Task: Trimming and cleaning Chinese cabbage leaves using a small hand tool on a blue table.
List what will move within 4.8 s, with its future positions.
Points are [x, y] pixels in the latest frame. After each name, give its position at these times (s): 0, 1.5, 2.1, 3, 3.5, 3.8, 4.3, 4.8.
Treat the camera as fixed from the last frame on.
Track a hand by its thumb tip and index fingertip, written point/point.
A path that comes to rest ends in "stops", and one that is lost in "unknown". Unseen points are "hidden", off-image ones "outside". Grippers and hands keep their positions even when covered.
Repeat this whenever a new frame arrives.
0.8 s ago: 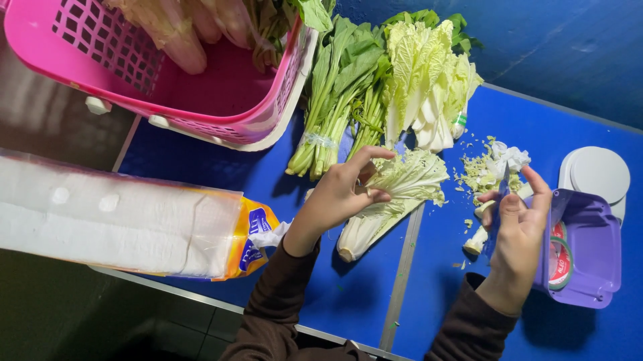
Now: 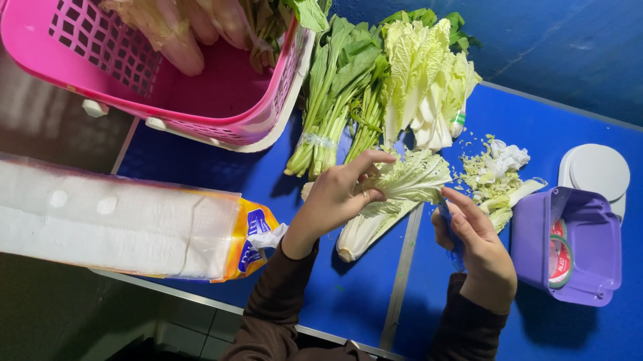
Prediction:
pale Chinese cabbage leaf: [398, 182] [396, 193] [397, 193] [395, 184] [396, 199] [399, 201] [399, 201] [398, 194]
blue utility knife: [449, 227] [459, 229] [425, 214] [504, 190] [425, 228] [423, 215] [445, 209] [467, 202]
left hand: [387, 201]/[391, 161] [384, 208]/[397, 160] [394, 211]/[406, 162] [382, 188]/[374, 190] [392, 193]/[381, 198] [391, 199]/[389, 201] [390, 203]/[387, 206] [391, 195]/[387, 192]
right hand: [457, 218]/[443, 189] [468, 226]/[455, 184] [422, 217]/[409, 188] [506, 196]/[526, 174] [427, 231]/[426, 184] [427, 219]/[420, 185] [420, 225]/[405, 200] [474, 205]/[465, 182]

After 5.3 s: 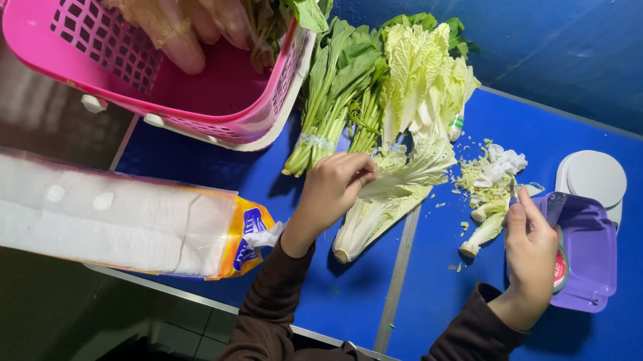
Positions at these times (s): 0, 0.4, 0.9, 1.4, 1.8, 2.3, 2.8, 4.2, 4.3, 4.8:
pale Chinese cabbage leaf: [394, 178] [395, 177] [393, 174] [398, 168] [406, 171] [403, 168] [397, 167] [419, 196] [419, 198] [416, 194]
blue utility knife: [514, 200] [512, 201] [513, 199] [434, 242] [429, 244] [429, 239] [445, 206] [435, 240] [436, 239] [442, 232]
left hand: [374, 176]/[369, 179] [375, 176]/[371, 179] [375, 175]/[368, 179] [388, 181]/[386, 177] [392, 192]/[391, 184] [394, 188]/[393, 180] [391, 182]/[382, 178] [405, 198]/[401, 195] [409, 200]/[405, 198] [402, 196]/[404, 189]
right hand: [516, 204]/[525, 189] [516, 201]/[530, 198] [515, 199]/[536, 178] [449, 220]/[429, 181] [437, 223]/[425, 189] [435, 214]/[428, 182] [445, 211]/[453, 180] [470, 223]/[441, 237] [472, 223]/[440, 247] [474, 218]/[469, 191]

